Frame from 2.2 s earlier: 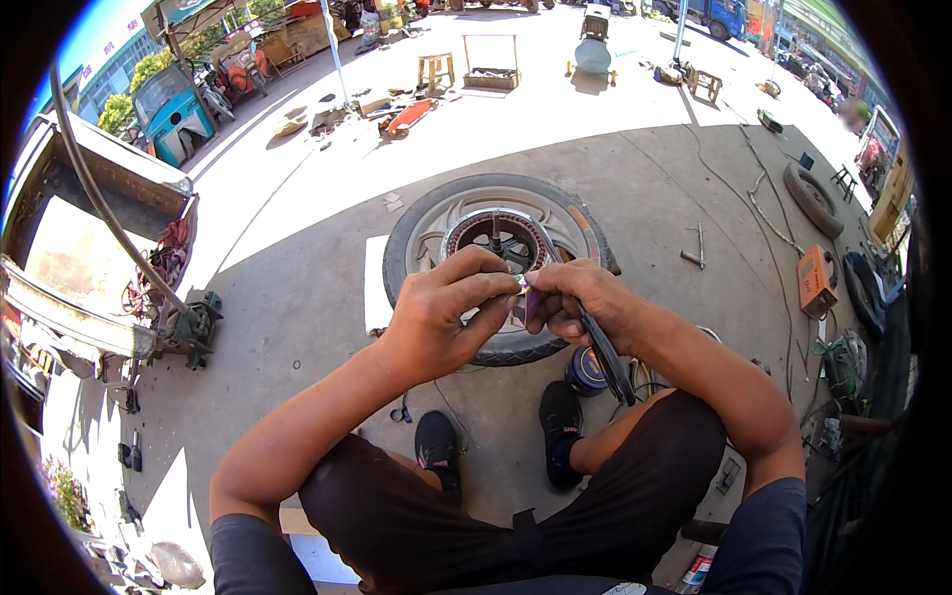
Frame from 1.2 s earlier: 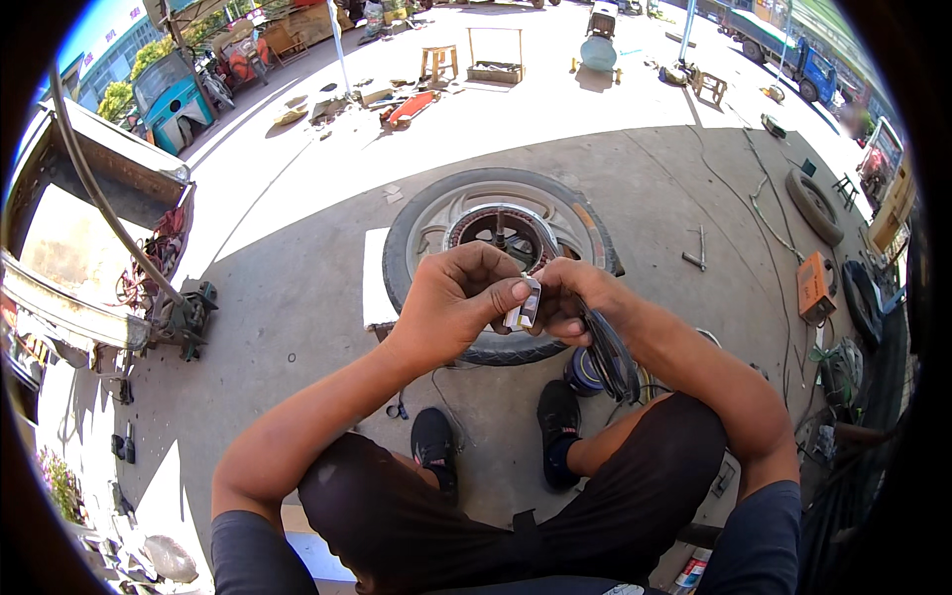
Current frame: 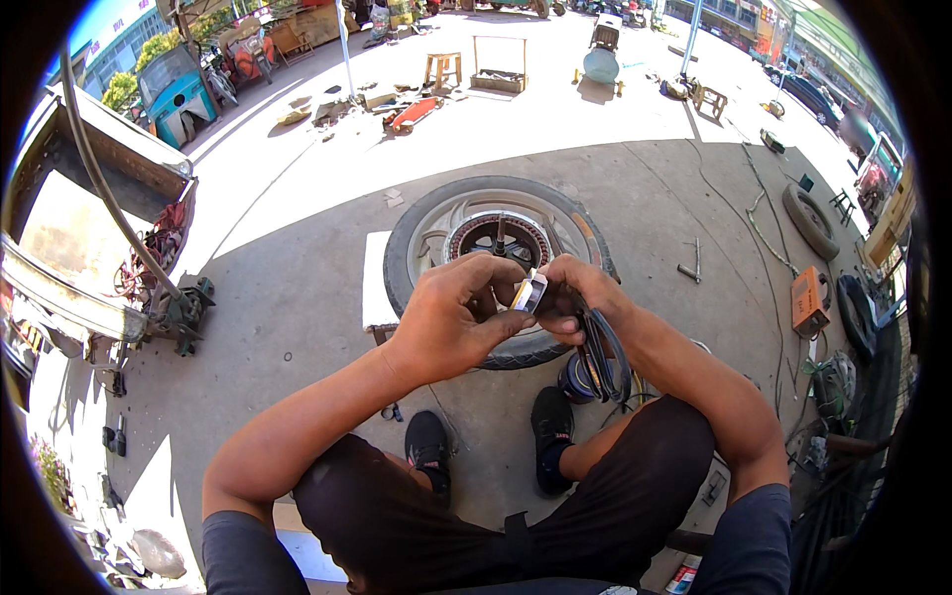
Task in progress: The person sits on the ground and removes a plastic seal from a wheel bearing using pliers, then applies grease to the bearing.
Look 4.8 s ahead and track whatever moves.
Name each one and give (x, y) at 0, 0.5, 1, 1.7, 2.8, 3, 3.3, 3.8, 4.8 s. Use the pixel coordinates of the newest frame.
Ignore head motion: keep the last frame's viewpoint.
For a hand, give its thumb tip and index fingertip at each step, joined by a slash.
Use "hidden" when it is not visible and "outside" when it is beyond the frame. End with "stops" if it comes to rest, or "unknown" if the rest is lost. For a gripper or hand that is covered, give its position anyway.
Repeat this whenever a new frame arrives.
small purple cardboard box: (528, 293) (522, 283) (528, 282) (539, 276) (475, 462) stops
metal ball bearing: hidden hidden hidden (496, 310) (521, 308) (529, 302) (539, 305) (544, 294) (548, 283)
small clear plastic bag: hidden hidden hidden (496, 311) (523, 309) (532, 301) (541, 303) (531, 290) (524, 282)
large black-handled scissors: (592, 333) (592, 329) (597, 325) (590, 270) (568, 290) (574, 284) (585, 291) (599, 308) (599, 283)
left hand: (522, 320)/(519, 280) (521, 293)/(512, 286) (514, 301)/(509, 276) (486, 267)/(515, 292) (520, 330)/(532, 259) (524, 310)/(536, 264) (526, 295)/(537, 283) (506, 278)/(511, 267) (500, 278)/(500, 292)
right hand: (547, 270)/(534, 304) (555, 261)/(533, 288) (554, 259)/(532, 291) (553, 280)/(560, 257) (538, 314)/(538, 293) (548, 307)/(544, 294) (555, 299)/(549, 298) (563, 283)/(566, 305) (560, 290)/(571, 278)

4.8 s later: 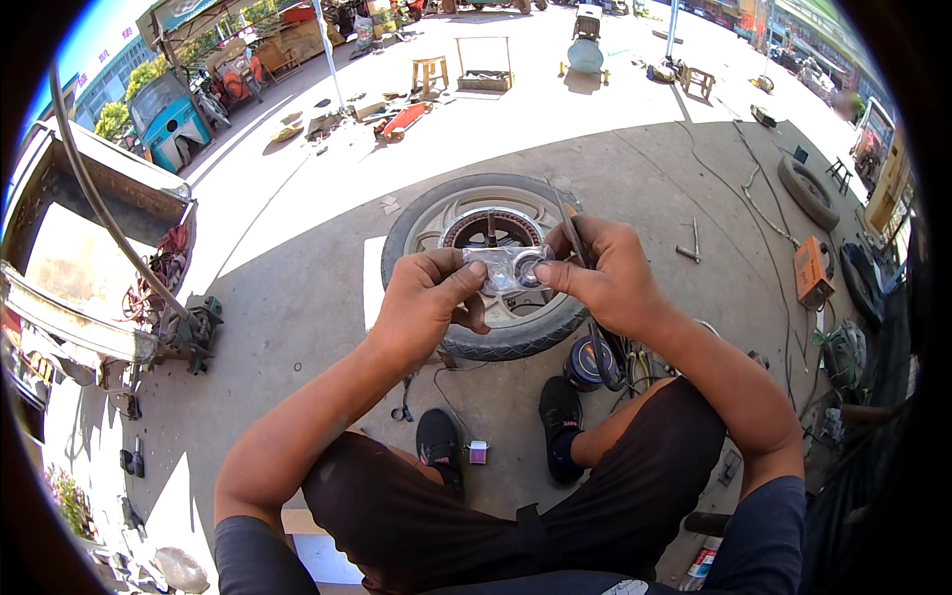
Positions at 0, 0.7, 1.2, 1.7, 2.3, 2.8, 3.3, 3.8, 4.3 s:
metal ball bearing: (531, 269) (514, 301) (487, 312) (483, 279) (497, 286) (502, 296) (484, 287) (483, 284) (483, 275)
small clear plastic bag: (506, 269) (508, 296) (520, 288) (513, 454) hidden hidden hidden hidden hidden
large black-handled scissors: (582, 265) (574, 277) (577, 262) (585, 299) (593, 270) (571, 268) (566, 288) (570, 301) (587, 276)
left hand: (484, 267)/(487, 282) (501, 276)/(523, 297) (490, 273)/(515, 296) (490, 299)/(500, 255) (508, 309)/(512, 269) (514, 310)/(520, 286) (502, 308)/(502, 270) (501, 311)/(493, 268) (498, 307)/(491, 254)
right hand: (543, 274)/(553, 262) (531, 284)/(549, 281) (542, 265)/(555, 265) (541, 301)/(560, 313) (588, 209)/(562, 241) (583, 206)/(537, 230) (574, 264)/(539, 284) (585, 263)/(552, 323) (593, 262)/(566, 274)

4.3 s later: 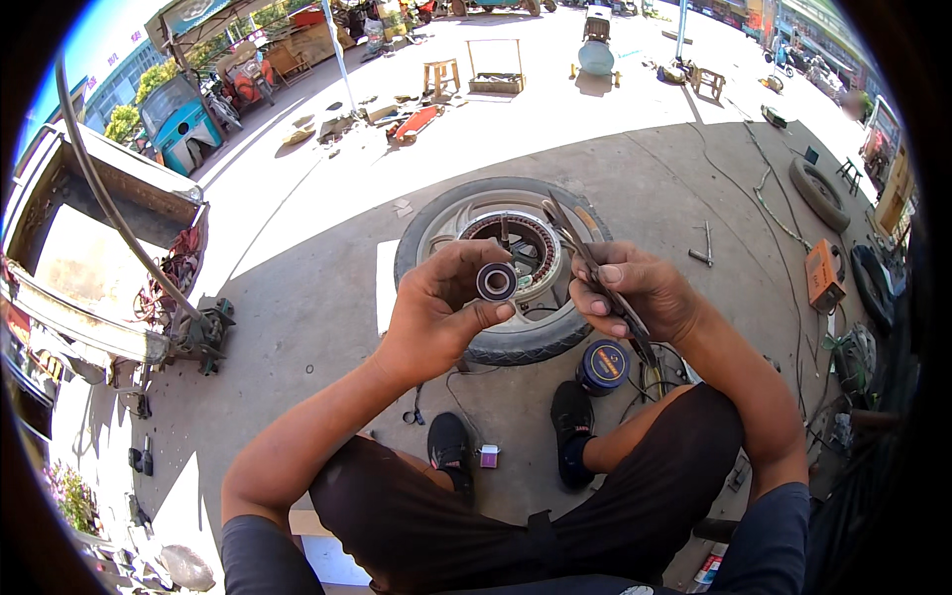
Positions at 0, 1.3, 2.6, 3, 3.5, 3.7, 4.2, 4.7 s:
metal ball bearing: (497, 281) (537, 311) (534, 304) (535, 304) (541, 307) (541, 309) (545, 310) (546, 299)
large black-handled scissors: (601, 283) (575, 274) stops
left hand: (512, 313)/(505, 260) (518, 290)/(533, 284) (532, 335)/(532, 281) (536, 333)/(532, 274) (541, 342)/(538, 286) (541, 339)/(537, 290) (543, 338)/(541, 288) (542, 329)/(536, 295)
right hand: (607, 268)/(580, 280) (547, 311)/(547, 269) (548, 308)/(548, 284) (554, 304)/(551, 287) (569, 299)/(555, 295) (572, 300)/(555, 297) (574, 300)/(557, 297) (572, 294)/(555, 286)

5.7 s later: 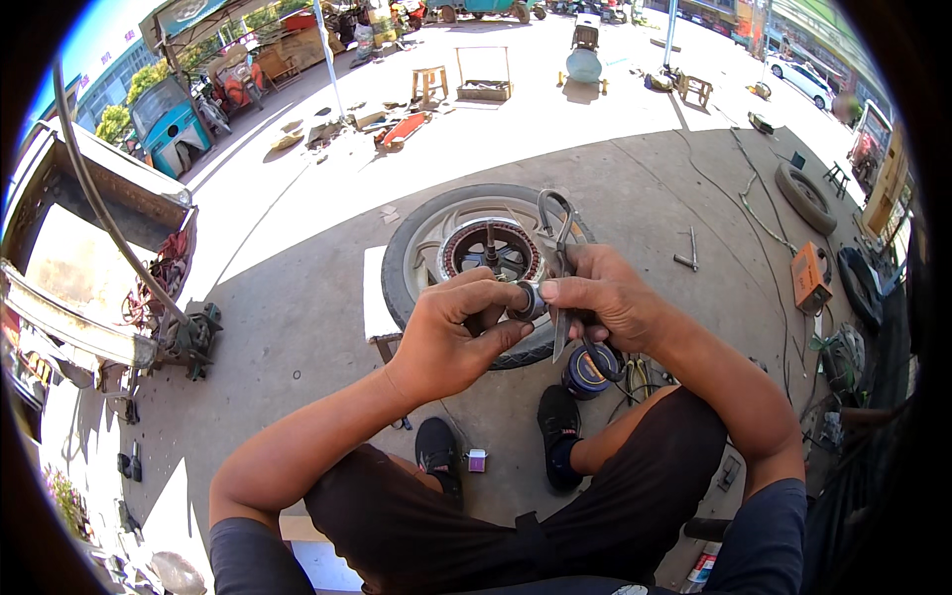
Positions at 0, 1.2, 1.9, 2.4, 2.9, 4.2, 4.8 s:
metal ball bearing: (527, 300) (471, 282) (469, 276) (474, 274) (485, 275) (493, 269) (498, 273)
large black-handled scissors: (561, 271) (585, 251) (589, 246) (603, 235) (595, 249) (588, 245) (566, 252)
left hand: (523, 329)/(520, 309) (452, 250)/(450, 292) (448, 249)/(456, 284) (447, 249)/(467, 279) (458, 247)/(476, 285) (472, 264)/(485, 287) (473, 261)/(492, 288)
right hand: (547, 287)/(540, 284) (559, 267)/(559, 258) (564, 260)/(562, 250) (565, 259)/(570, 255) (550, 269)/(569, 258) (548, 272)/(553, 266) (536, 262)/(534, 268)

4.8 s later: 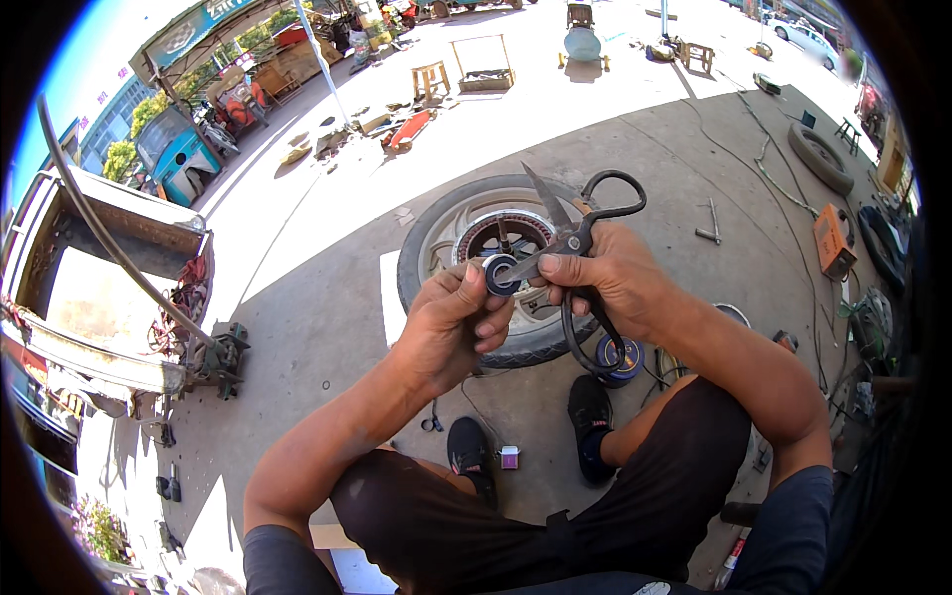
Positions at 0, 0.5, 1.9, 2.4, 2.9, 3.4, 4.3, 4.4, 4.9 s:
metal ball bearing: (501, 274) (497, 269) (519, 282) (524, 284) (525, 284) (525, 283) (527, 296) (534, 298) (529, 289)
large black-handled scissors: (573, 244) (572, 238) (573, 251) (580, 257) (574, 267) (574, 264) (576, 259) (579, 260) (585, 254)
left hand: (473, 265)/(498, 290) (467, 256)/(493, 283) (494, 281)/(511, 294) (510, 290)/(523, 285) (516, 291)/(525, 285) (515, 303)/(525, 286) (512, 300)/(516, 288) (517, 303)/(518, 279) (520, 301)/(528, 296)
right hand: (541, 258)/(542, 263) (543, 254)/(541, 254) (534, 277)/(537, 274) (544, 285)/(545, 278) (543, 302)/(545, 301) (540, 293)/(545, 298) (545, 281)/(547, 288) (546, 277)/(544, 286) (544, 285)/(551, 274)

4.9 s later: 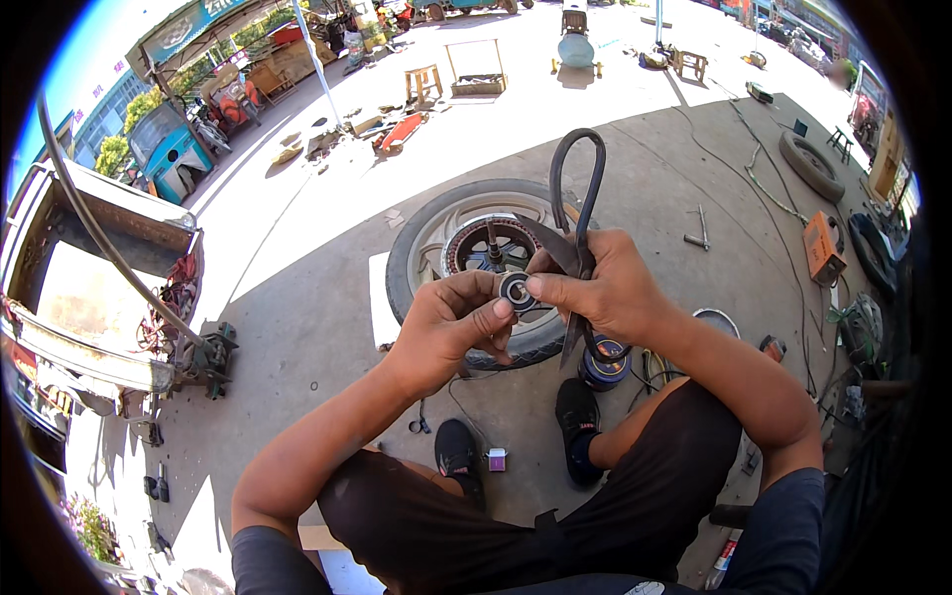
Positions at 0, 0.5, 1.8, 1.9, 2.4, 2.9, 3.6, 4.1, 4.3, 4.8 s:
metal ball bearing: (518, 292) (485, 285) (478, 281) (477, 282) (483, 285) (481, 284) (484, 275) (460, 271) (451, 280) (476, 300)
large black-handled scissors: (573, 257) (592, 224) (572, 244) (571, 248) (572, 252) (554, 254) (551, 259) (621, 206) (705, 247) (678, 478)
left hand: (508, 302)/(516, 298) (482, 299)/(488, 281) (483, 301)/(473, 269) (487, 302)/(478, 258) (491, 308)/(481, 260) (495, 310)/(489, 256) (496, 296)/(495, 249) (457, 283)/(469, 247) (449, 290)/(458, 253) (472, 311)/(481, 276)
right hand: (532, 287)/(539, 276) (568, 239)/(566, 243) (538, 267)/(542, 268) (539, 274)/(542, 269) (538, 279)/(542, 272) (533, 265)/(530, 272) (532, 260)/(529, 277) (607, 199)/(597, 215) (688, 245)/(686, 253) (660, 509)/(677, 502)

